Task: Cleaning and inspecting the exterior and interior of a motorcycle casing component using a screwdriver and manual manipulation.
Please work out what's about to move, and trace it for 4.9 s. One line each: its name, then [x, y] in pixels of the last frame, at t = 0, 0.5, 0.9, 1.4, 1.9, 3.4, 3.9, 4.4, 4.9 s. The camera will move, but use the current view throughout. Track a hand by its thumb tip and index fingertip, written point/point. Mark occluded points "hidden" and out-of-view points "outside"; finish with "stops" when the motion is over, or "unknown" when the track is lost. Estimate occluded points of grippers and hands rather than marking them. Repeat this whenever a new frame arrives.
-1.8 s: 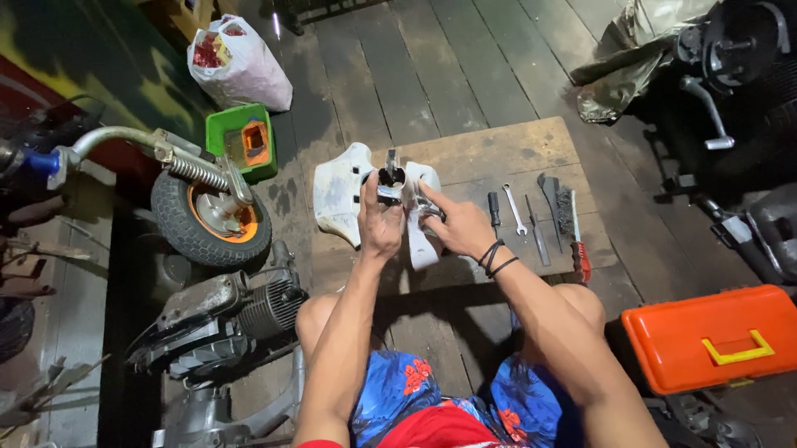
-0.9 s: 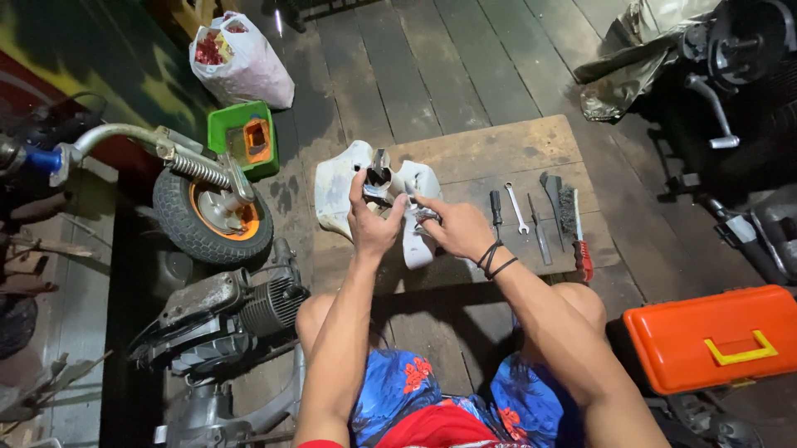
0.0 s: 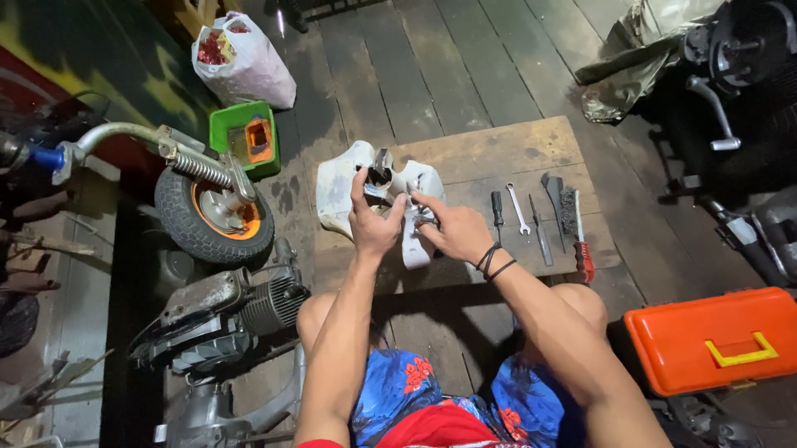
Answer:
small metal pliers: [426, 218] [425, 217] [424, 223] [425, 224] [424, 224] [444, 205] [447, 198] [422, 207] [424, 217]
left hand: [408, 197]/[362, 169] [408, 199]/[364, 170] [410, 199]/[367, 169] [411, 199]/[367, 169] [410, 201]/[368, 171] [382, 184]/[344, 160] [383, 175]/[349, 152] [397, 180]/[365, 152] [397, 183]/[364, 155]
right hand: [424, 226]/[417, 196] [425, 226]/[426, 206] [422, 232]/[437, 229] [421, 233]/[436, 229] [422, 233]/[434, 229] [429, 214]/[442, 198] [446, 202]/[454, 200] [425, 211]/[429, 207] [429, 217]/[435, 214]

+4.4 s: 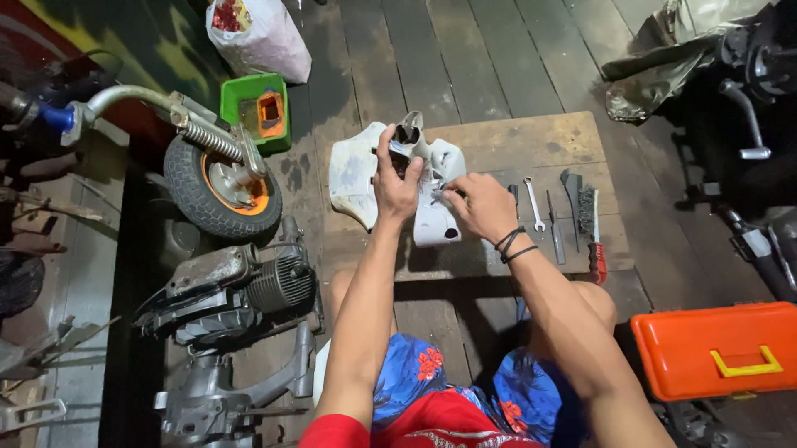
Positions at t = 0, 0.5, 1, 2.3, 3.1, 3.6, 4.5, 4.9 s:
small metal pliers: [445, 190] [445, 201] [446, 201] [451, 205] [447, 210] stops
left hand: [422, 160]/[391, 128] [422, 162]/[390, 131] [418, 159]/[386, 131] [432, 175]/[389, 140] [428, 177]/[383, 141] [430, 179]/[385, 143] [434, 181]/[390, 146] [437, 183]/[394, 147]
right hand: [448, 194]/[452, 191] [450, 201]/[457, 198] [453, 204]/[455, 196] [452, 217]/[460, 195] [453, 210]/[462, 206] [454, 208]/[463, 205] [451, 221]/[463, 201] [450, 209]/[469, 213]

